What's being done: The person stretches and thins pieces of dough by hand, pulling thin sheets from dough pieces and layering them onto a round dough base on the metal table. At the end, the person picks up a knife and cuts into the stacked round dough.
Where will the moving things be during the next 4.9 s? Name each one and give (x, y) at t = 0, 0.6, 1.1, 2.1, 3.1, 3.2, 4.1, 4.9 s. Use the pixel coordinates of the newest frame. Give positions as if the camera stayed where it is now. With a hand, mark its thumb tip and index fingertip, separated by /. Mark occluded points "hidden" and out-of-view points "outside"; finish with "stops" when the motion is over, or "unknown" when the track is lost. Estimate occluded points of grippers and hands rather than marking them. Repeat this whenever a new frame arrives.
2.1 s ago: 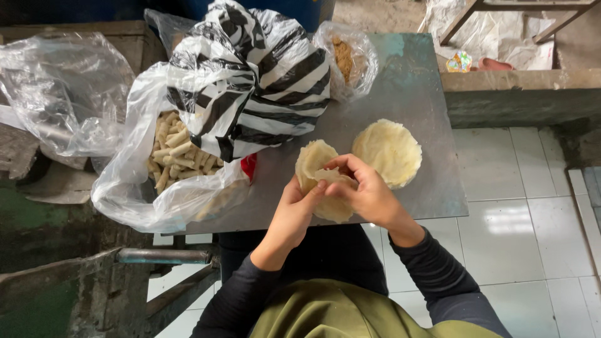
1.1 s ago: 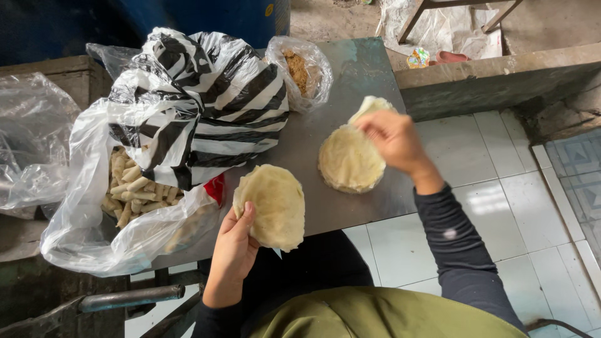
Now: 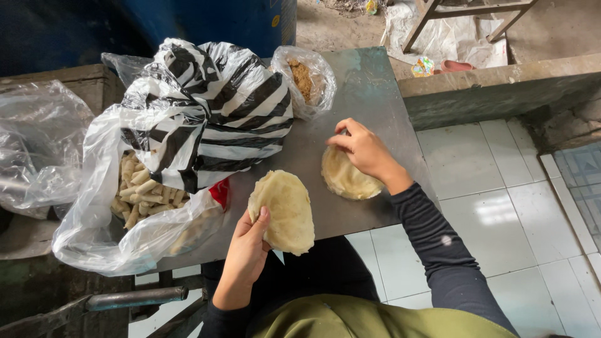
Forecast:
bunch of thin round dough sheets: (282, 210) (280, 211) (281, 213) (287, 187) (288, 187) (286, 186) (294, 190) (304, 199)
left hand: (264, 209)/(274, 195) (264, 210)/(273, 195) (264, 211)/(274, 197) (281, 201)/(289, 176) (303, 220)/(295, 182) (303, 216)/(291, 181) (303, 212)/(298, 187) (292, 210)/(290, 181)
right hand: (339, 146)/(331, 143) (338, 149)/(331, 144) (342, 146)/(340, 143) (306, 213)/(303, 206) (312, 221)/(312, 206) (313, 211)/(312, 203) (314, 203)/(311, 203) (328, 180)/(312, 177)

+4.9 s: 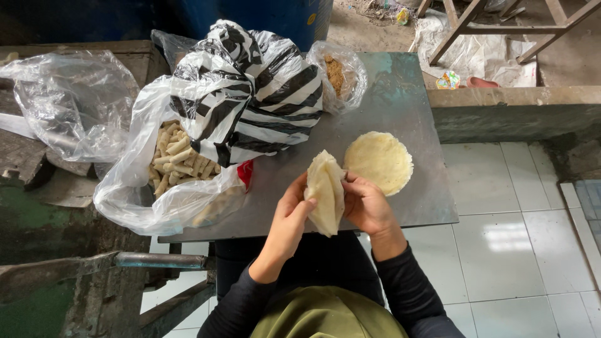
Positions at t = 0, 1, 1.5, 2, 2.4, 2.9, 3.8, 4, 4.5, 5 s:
bunch of thin round dough sheets: (324, 192) (288, 192) (291, 190) (306, 187) (315, 186) (319, 185) (296, 165) (294, 164) (298, 163) (308, 163)
thin round dough sheet: hidden (412, 143) (378, 162) (375, 164) (374, 165) (374, 166) (375, 160) stops
left hand: (313, 200)/(313, 172) (259, 194)/(278, 181) (266, 194)/(282, 180) (282, 188)/(301, 175) (292, 186)/(311, 174) (295, 183)/(316, 174) (306, 208)/(307, 165) (304, 207)/(305, 163) (306, 201)/(309, 165) (316, 195)/(317, 164)
right hand: (349, 176)/(333, 172) (423, 117)/(416, 115) (355, 168)/(362, 166) (386, 161)/(382, 161) (388, 147)/(397, 142) (390, 146)/(397, 144) (315, 207)/(315, 190) (311, 200)/(311, 191) (317, 200)/(317, 194) (325, 193)/(324, 188)

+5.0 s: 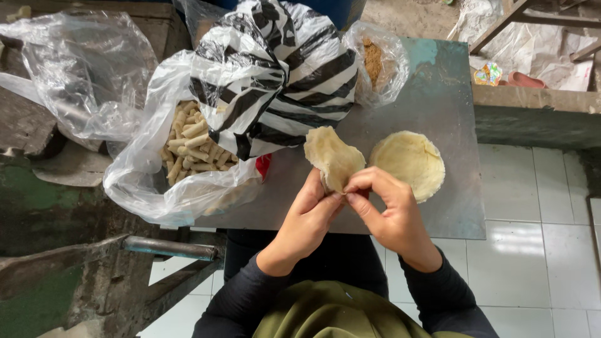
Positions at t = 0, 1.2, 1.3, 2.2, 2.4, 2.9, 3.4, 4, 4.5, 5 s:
bunch of thin round dough sheets: (334, 160) (349, 191) (354, 194) (302, 185) (310, 187) (324, 187) (335, 176) (352, 192) (344, 188) (345, 187)
thin round dough sheet: hidden (375, 169) (385, 167) (404, 168) (406, 167) (403, 168) (409, 165) stops
left hand: (339, 196)/(343, 161) (336, 216)/(348, 178) (328, 219)/(343, 182) (289, 211)/(294, 172) (294, 213)/(300, 174) (309, 213)/(317, 172) (328, 226)/(338, 164) (341, 197)/(352, 176) (333, 187)/(342, 185) (322, 183)/(333, 177)
right hand: (350, 196)/(350, 190) (379, 156)/(386, 169) (400, 149)/(387, 149) (384, 183)/(392, 171) (379, 197)/(392, 173) (433, 147)/(436, 146) (352, 221)/(351, 209) (358, 209)/(372, 183) (341, 209)/(355, 191) (341, 225)/(354, 207)

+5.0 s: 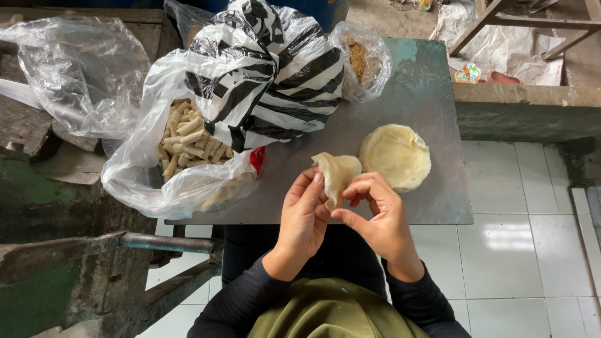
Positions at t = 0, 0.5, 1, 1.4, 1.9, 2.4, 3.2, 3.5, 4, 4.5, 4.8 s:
bunch of thin round dough sheets: (336, 177) (335, 178) (340, 190) (336, 188) (341, 180) (342, 178) (337, 187) (338, 186) (314, 168) (297, 172) (305, 173)
thin round dough sheet: hidden hidden hidden hidden hidden hidden hidden (359, 164) (396, 154) stops
left hand: (315, 175)/(325, 170) (315, 179)/(328, 164) (331, 183)/(331, 165) (332, 186)/(331, 163) (325, 191)/(323, 163) (337, 181)/(343, 155) (335, 179)/(342, 158) (326, 187)/(331, 156) (278, 170)/(291, 152) (272, 176)/(282, 157) (281, 177)/(290, 158)
right hand: (335, 214)/(345, 196) (344, 198)/(345, 194) (359, 184)/(356, 182) (365, 181)/(355, 179) (361, 179)/(353, 174) (375, 163)/(348, 160) (338, 181)/(338, 165) (353, 159)/(354, 156) (438, 125)/(423, 124) (376, 167)/(377, 162) (376, 178)/(380, 169)

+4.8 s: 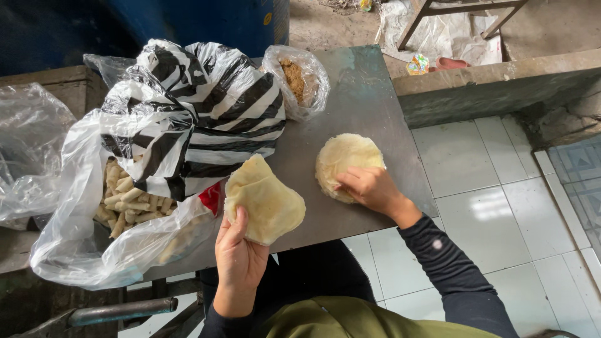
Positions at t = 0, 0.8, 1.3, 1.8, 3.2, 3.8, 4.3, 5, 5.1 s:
bunch of thin round dough sheets: (263, 200) (285, 187) (283, 191) (283, 196) (309, 204) (302, 198) (292, 186) (265, 202) (268, 201)
thin round dough sheet: (350, 165) (321, 184) (321, 184) (321, 184) (321, 184) (321, 184) (321, 184) hidden hidden
thin round dough sheet: hidden hidden hidden hidden hidden (324, 180) (351, 160) (349, 165) (349, 165)
left hand: (237, 209)/(245, 188) (224, 205)/(289, 169) (295, 229)/(286, 176) (284, 220)/(283, 183) (309, 220)/(309, 185) (286, 201)/(290, 181) (260, 193)/(268, 184) (249, 198)/(253, 188) (250, 198)/(254, 189)
right hand: (337, 188)/(340, 179) (287, 229)/(294, 209) (301, 215)/(302, 213) (300, 227)/(302, 218) (317, 180)/(311, 181) (334, 167)/(328, 166) (384, 134)/(371, 129) (351, 182)/(339, 174) (344, 193)/(342, 181)

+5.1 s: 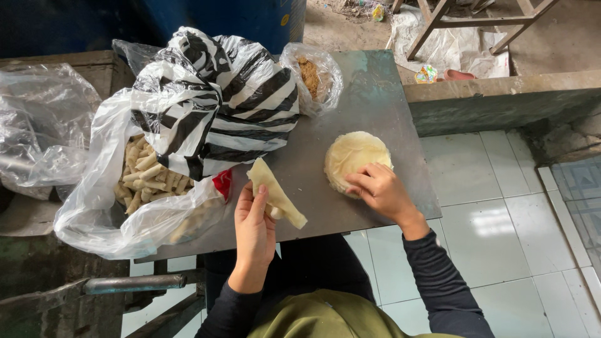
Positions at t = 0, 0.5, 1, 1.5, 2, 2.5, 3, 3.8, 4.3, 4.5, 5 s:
bunch of thin round dough sheets: (277, 193) (298, 182) (309, 203) (316, 196) (313, 204) (281, 194) (291, 182) (306, 165) (353, 213) (367, 157) (357, 163)
thin round dough sheet: hidden hidden hidden hidden hidden (377, 171) (383, 175) (359, 162) (367, 154) (367, 154) hidden
left hand: (261, 188)/(264, 180) (283, 192)/(282, 171) (308, 200)/(314, 189) (310, 202)/(313, 192) (302, 193)/(307, 190) (247, 182)/(254, 181) (368, 161)/(366, 149) (330, 186)/(337, 182) (369, 192)/(399, 149) (365, 154)/(375, 124) (348, 141)/(346, 133)
right hand: (351, 190)/(349, 179) (342, 183)/(346, 169) (313, 205)/(322, 190) (328, 190)/(322, 187) (323, 194)/(319, 192) (410, 141)/(402, 141) (404, 140)/(401, 146) (387, 186)/(375, 185) (357, 185)/(357, 185) (388, 150)/(397, 144) (371, 141)/(372, 135)

